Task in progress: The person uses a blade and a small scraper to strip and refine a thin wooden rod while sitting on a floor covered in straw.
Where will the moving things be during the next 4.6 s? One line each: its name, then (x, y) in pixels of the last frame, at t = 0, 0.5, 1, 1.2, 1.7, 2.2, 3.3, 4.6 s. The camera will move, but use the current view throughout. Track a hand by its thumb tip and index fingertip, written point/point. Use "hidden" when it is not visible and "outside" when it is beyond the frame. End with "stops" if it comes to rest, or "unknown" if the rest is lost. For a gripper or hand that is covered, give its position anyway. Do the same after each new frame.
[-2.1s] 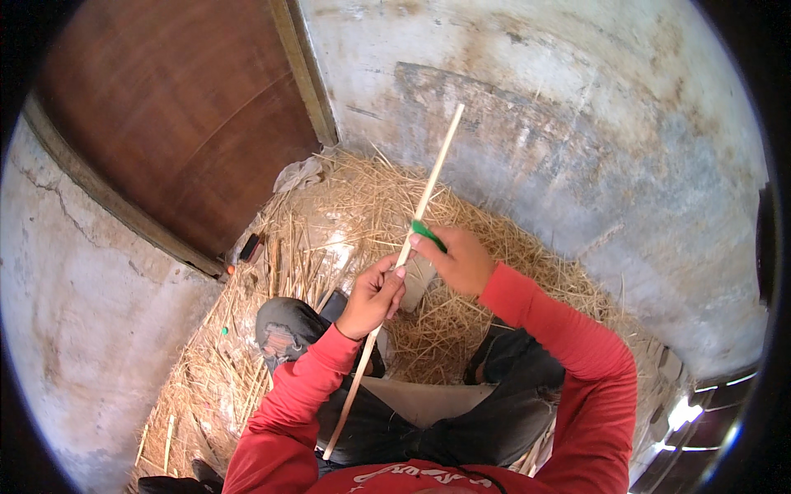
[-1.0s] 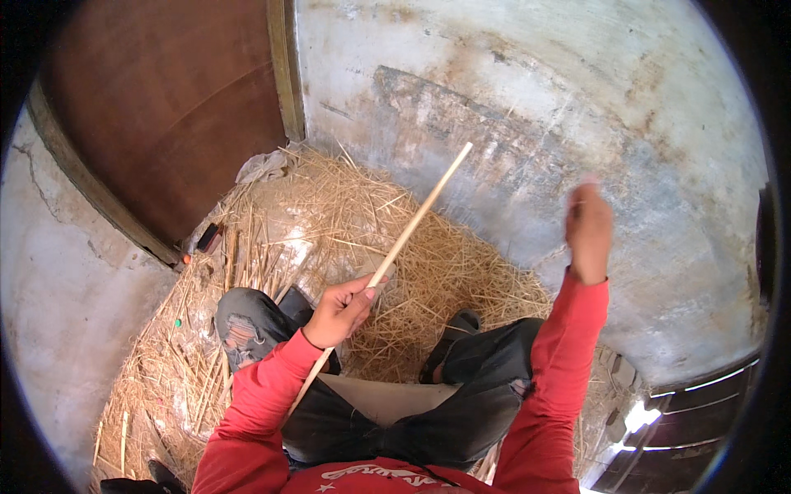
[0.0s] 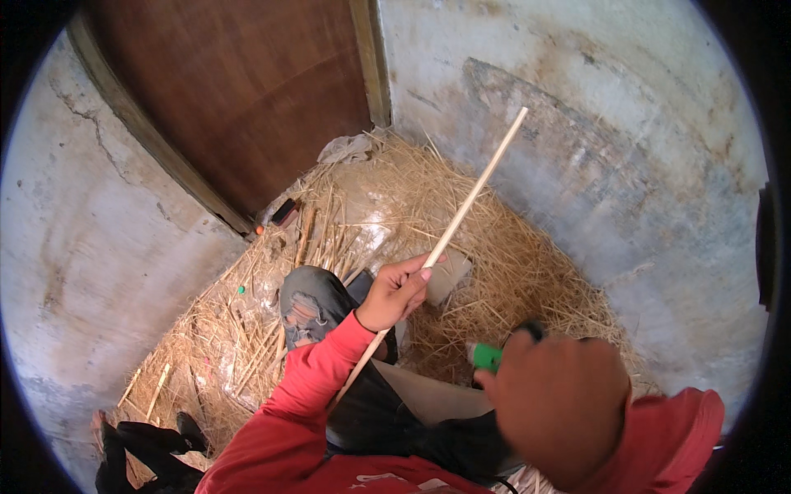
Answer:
thin wooden rod: (426, 266) (433, 267) (424, 280) (410, 278) (410, 267) (412, 275) (433, 275) (435, 283)
green utility knife: (492, 359) (511, 253) (418, 273) (419, 294) (411, 293) (416, 295) (460, 279) (529, 244)
left hand: (427, 271)/(442, 257) (433, 270)/(451, 264) (418, 268)/(439, 278) (414, 260)/(432, 278) (406, 257)/(425, 273) (409, 258)/(429, 274) (431, 267)/(447, 268) (443, 282)/(452, 263)
right hand: (485, 377)/(524, 383) (510, 266)/(532, 260) (430, 300)/(435, 261) (264, 401)/(279, 387) outside/(209, 488) outside (456, 285)/(471, 285) (521, 249)/(525, 251)

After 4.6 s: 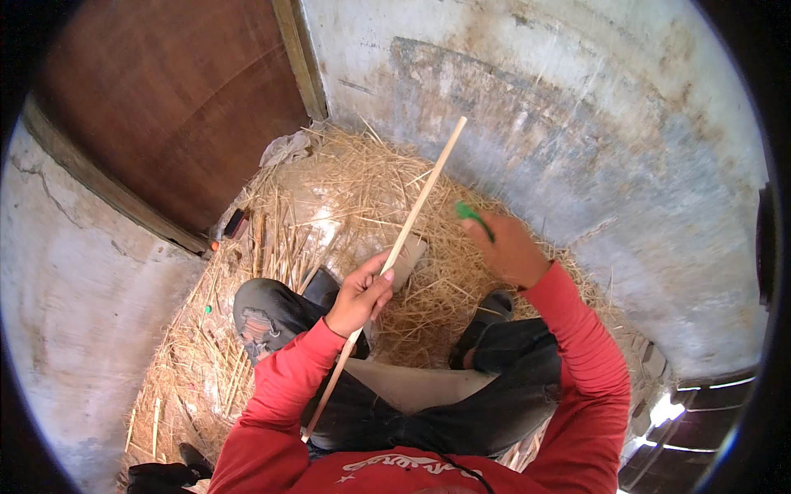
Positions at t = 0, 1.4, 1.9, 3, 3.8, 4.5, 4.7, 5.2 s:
thin wooden rod: (383, 274) (397, 294) (387, 300) (382, 285) (381, 293) (382, 248) (379, 244) (289, 241)
green utility knife: (476, 220) (506, 186) (592, 168) (418, 270) (549, 163) (447, 198) (428, 220) (574, 145)
left hand: (390, 272)/(398, 250) (401, 297)/(413, 272) (388, 305)/(405, 282) (388, 285)/(398, 269) (384, 296)/(399, 282) (390, 245)/(399, 214) (387, 242)/(397, 214) (289, 276)/(286, 243)
right hand: (467, 226)/(474, 227) (498, 190)/(509, 209) (578, 171)/(579, 186) (415, 276)/(436, 281) (542, 172)/(538, 191) (433, 206)/(445, 218) (420, 228)/(437, 235) (571, 154)/(562, 185)

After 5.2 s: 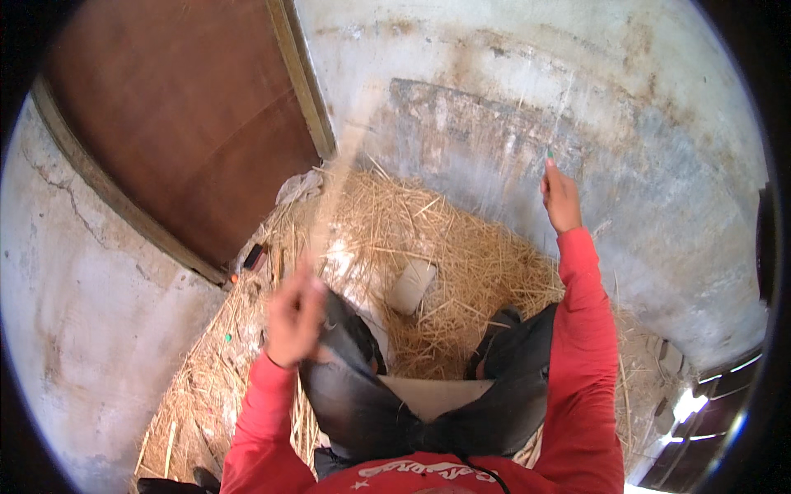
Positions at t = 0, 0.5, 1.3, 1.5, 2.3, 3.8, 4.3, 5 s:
thin wooden rod: (311, 253) (281, 297) (489, 228) (484, 232) (533, 236) (439, 176) (432, 165) (410, 195)
green utility knife: (550, 156) (454, 295) (518, 210) (520, 206) (562, 225) (485, 133) (432, 239) (493, 182)
left hand: (312, 283)/(309, 256) (253, 306)/(274, 265) (383, 392)/(397, 356) (378, 380)/(386, 350) (282, 318)/(273, 301) (413, 253)/(430, 239) (411, 241)/(416, 223) (380, 283)/(397, 273)
right hand: (547, 163)/(544, 193) (427, 302)/(421, 291) (490, 208)/(480, 229) (491, 202)/(480, 225) (546, 201)/(533, 226) (470, 143)/(464, 140) (425, 247)/(444, 254) (487, 191)/(490, 197)

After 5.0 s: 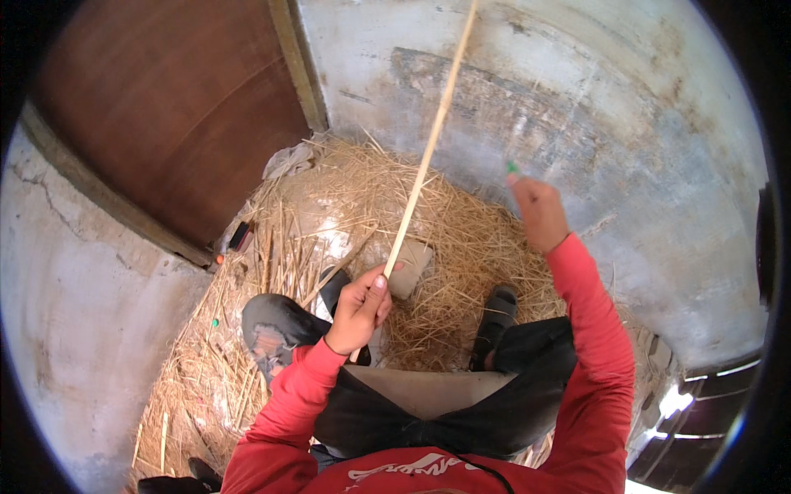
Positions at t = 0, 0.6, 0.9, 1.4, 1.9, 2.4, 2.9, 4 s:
thin wooden rod: (420, 179) (426, 202) (433, 204) (440, 213) (423, 198) (433, 189) (436, 186) (423, 190)
green utility knife: (513, 170) (431, 236) (425, 277) (423, 286) (421, 257) (456, 224) (494, 188) (571, 159)
left hand: (384, 279)/(402, 266) (394, 273)/(415, 271) (398, 277)/(416, 269) (395, 286)/(405, 302) (391, 269)/(405, 257) (373, 303)/(396, 292) (380, 296)/(398, 284) (388, 295)/(405, 279)
right hand: (508, 181)/(507, 185) (427, 248)/(444, 258) (420, 285)/(439, 290) (417, 294)/(442, 301) (412, 268)/(438, 265) (576, 153)/(572, 176) (479, 193)/(486, 176) (545, 161)/(545, 157)

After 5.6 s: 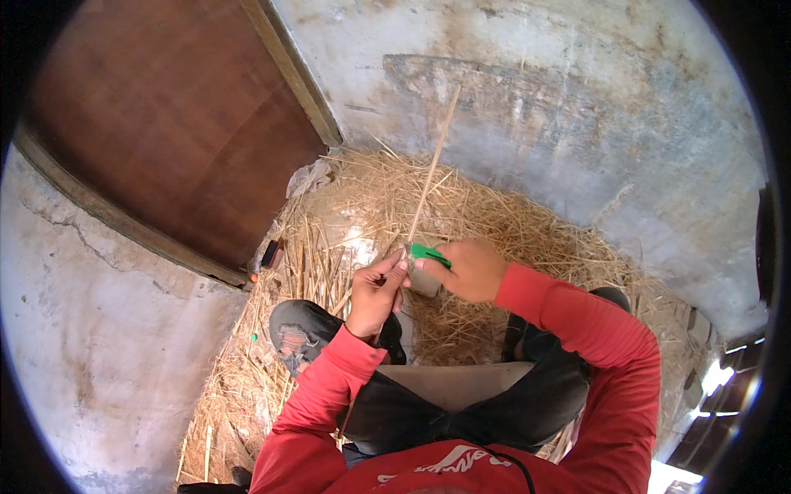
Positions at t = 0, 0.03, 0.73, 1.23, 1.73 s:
thin wooden rod: (403, 262) (404, 263) (397, 280) (392, 278) (400, 295)
green utility knife: (430, 254) (428, 259) (429, 233) (476, 196) (446, 215)
left hand: (403, 266)/(406, 251) (405, 267)/(407, 252) (402, 287)/(405, 298) (390, 283)/(400, 275) (405, 301)/(404, 291)
right hand: (423, 265)/(448, 268) (421, 270)/(446, 273) (428, 243)/(442, 245) (464, 202)/(469, 202) (435, 225)/(460, 247)

